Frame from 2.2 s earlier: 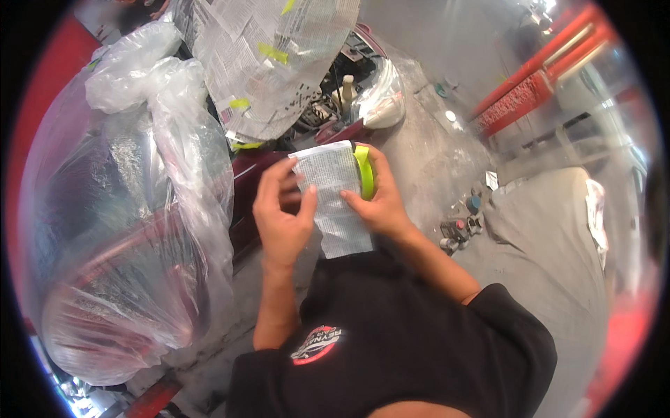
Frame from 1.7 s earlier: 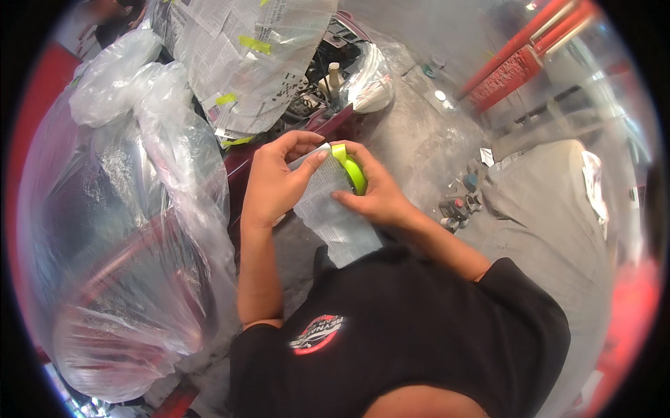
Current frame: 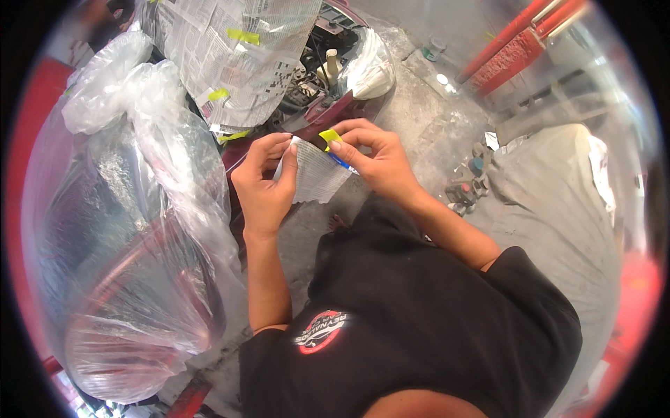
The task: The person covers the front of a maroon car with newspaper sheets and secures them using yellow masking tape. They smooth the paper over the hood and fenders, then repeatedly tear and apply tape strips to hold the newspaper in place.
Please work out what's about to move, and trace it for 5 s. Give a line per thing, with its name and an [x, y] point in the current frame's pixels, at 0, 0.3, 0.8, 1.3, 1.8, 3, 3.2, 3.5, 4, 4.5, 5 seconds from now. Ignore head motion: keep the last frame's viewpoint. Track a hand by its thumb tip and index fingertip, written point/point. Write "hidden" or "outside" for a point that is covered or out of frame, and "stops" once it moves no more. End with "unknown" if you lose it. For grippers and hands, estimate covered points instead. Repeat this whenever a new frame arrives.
small newspaper sheet: [316, 176] [299, 171] [302, 173] [299, 169] [302, 173] [299, 181] [299, 180] [300, 179] [305, 181] [303, 183] [288, 189]
yellow masking tape roll: [341, 156] [334, 171] [329, 188] [325, 184] [329, 186] [325, 190] [326, 188] [327, 187] [333, 189] [332, 190] [325, 183]
left hand: [293, 147]/[288, 136] [286, 149]/[282, 139] [296, 158]/[285, 135] [294, 159]/[282, 134] [297, 161]/[287, 135] [296, 167]/[283, 141] [297, 165]/[284, 139] [298, 165]/[286, 140] [302, 168]/[291, 141] [300, 168]/[287, 141] [292, 161]/[280, 134]
right hand: [332, 147]/[332, 145] [315, 152]/[316, 155] [312, 154]/[310, 165] [308, 150]/[311, 166] [312, 153]/[316, 168] [306, 159]/[312, 173] [307, 158]/[313, 173] [310, 157]/[313, 172] [315, 161]/[320, 173] [310, 163]/[317, 176] [302, 170]/[307, 172]

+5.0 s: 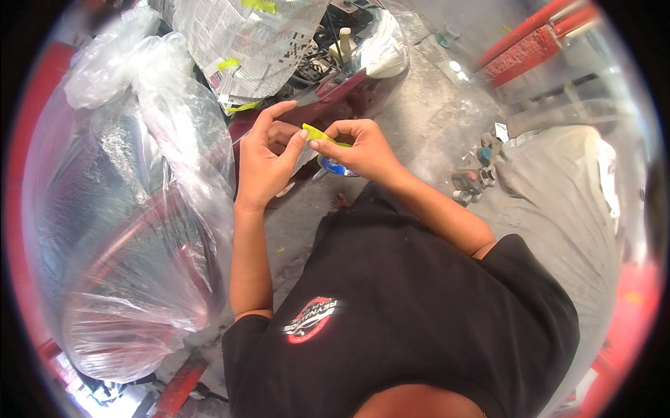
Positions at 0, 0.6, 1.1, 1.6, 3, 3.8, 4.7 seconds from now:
small newspaper sheet: [298, 162] [284, 159] [255, 131] [236, 126] [180, 117] [137, 150] [102, 204]
yellow masking tape roll: [337, 158] [323, 138] [318, 130] [309, 145] [251, 104] [213, 94] [164, 117]
left hand: [304, 133]/[292, 106] [261, 111]/[255, 88] [224, 97]/[218, 89] [194, 88]/[194, 82] [133, 86]/[116, 84] [69, 132]/[50, 144] unknown
right hand: [314, 144]/[319, 146] [313, 144]/[306, 105] [305, 133]/[298, 99] [292, 103]/[275, 97] [222, 86]/[220, 84] [186, 104]/[184, 94] [144, 134]/[132, 121]

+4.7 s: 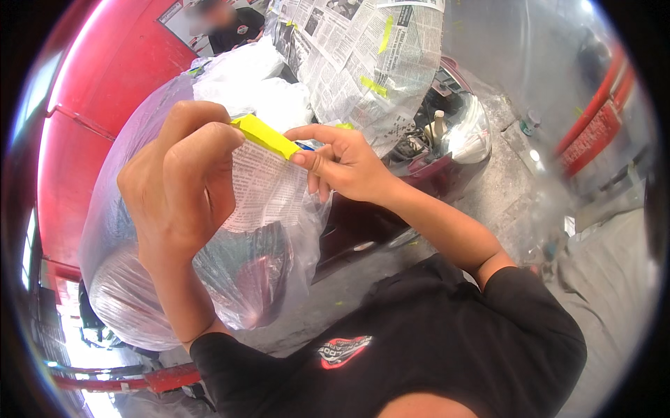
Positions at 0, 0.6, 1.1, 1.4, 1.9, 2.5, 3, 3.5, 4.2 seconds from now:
small newspaper sheet: [262, 183] [269, 184] [292, 178] [294, 171] [290, 173] [289, 178] [284, 183] [282, 184] [240, 154]
yellow masking tape roll: [308, 153] [335, 179] [353, 178] [342, 179] [335, 174] [332, 176] [326, 175] [325, 172] hidden
left hand: [231, 131]/[230, 124] [227, 139]/[233, 132] [259, 137]/[263, 135] [266, 127]/[261, 124] [262, 128]/[254, 128] [264, 142]/[262, 135] [261, 154]/[258, 147] [254, 165]/[247, 178] [201, 119]/[180, 127]
right hand: [294, 157]/[282, 145] [315, 168]/[305, 161] [346, 167]/[335, 156] [334, 167]/[325, 147] [323, 160]/[316, 154] [319, 161]/[313, 157] [318, 168]/[316, 170] [314, 175]/[315, 170] [334, 173]/[329, 148]

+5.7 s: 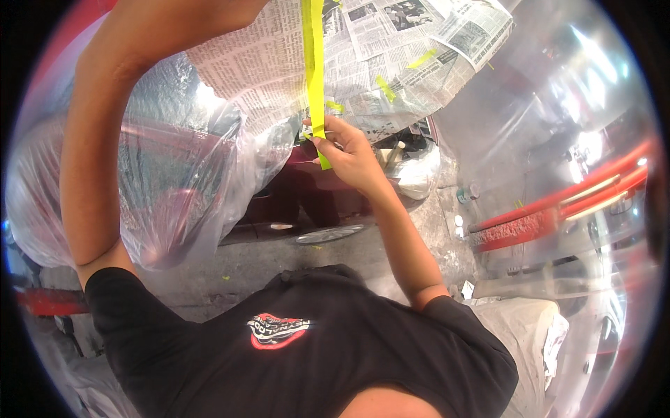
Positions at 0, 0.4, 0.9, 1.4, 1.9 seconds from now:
small newspaper sheet: [260, 63] [252, 64] [242, 67] [270, 77] [275, 67]
yellow masking tape roll: [321, 152] [309, 163] [298, 173] [304, 178] [308, 189]
right hand: [311, 139]/[307, 125] [306, 132]/[297, 141] [309, 158]/[306, 145] [308, 177]/[320, 175] [323, 182]/[338, 179]

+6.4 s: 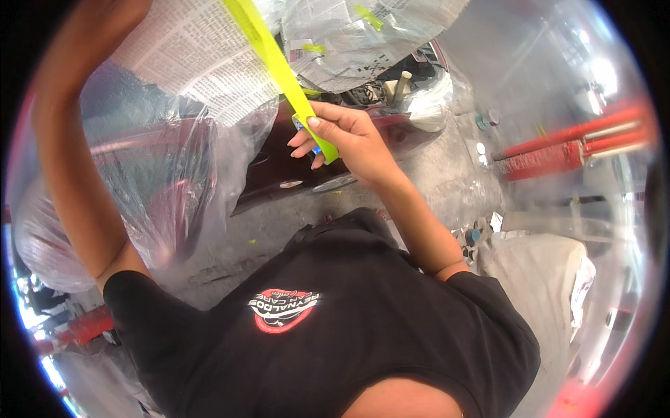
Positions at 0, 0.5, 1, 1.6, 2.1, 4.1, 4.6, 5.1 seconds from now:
small newspaper sheet: hidden [164, 38] [146, 9] outside outside outside outside outside
yellow masking tape roll: [316, 139] [282, 111] [274, 79] [278, 78] [300, 84] [290, 88] [316, 66] [312, 62]
right hand: [310, 120]/[294, 104] [280, 93]/[269, 94] [260, 69]/[261, 65] [270, 56]/[275, 36] [309, 16]/[281, 12] [286, 28]/[269, 21] outside [308, 10]/outside

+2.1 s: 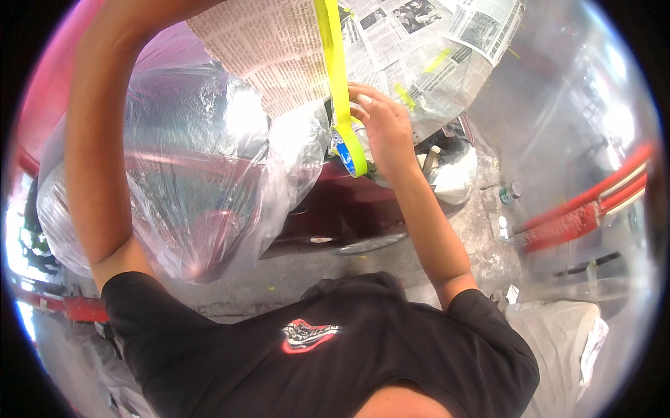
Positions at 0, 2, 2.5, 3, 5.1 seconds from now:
small newspaper sheet: [272, 50] [279, 59] [309, 30] [301, 35] [307, 45]
yellow masking tape roll: [350, 152] [342, 153] [363, 139] [360, 136] [361, 150]
right hand: [362, 100]/[342, 92] [345, 106]/[333, 97] [366, 84]/[358, 68] [362, 94]/[358, 82] [365, 97]/[356, 92]

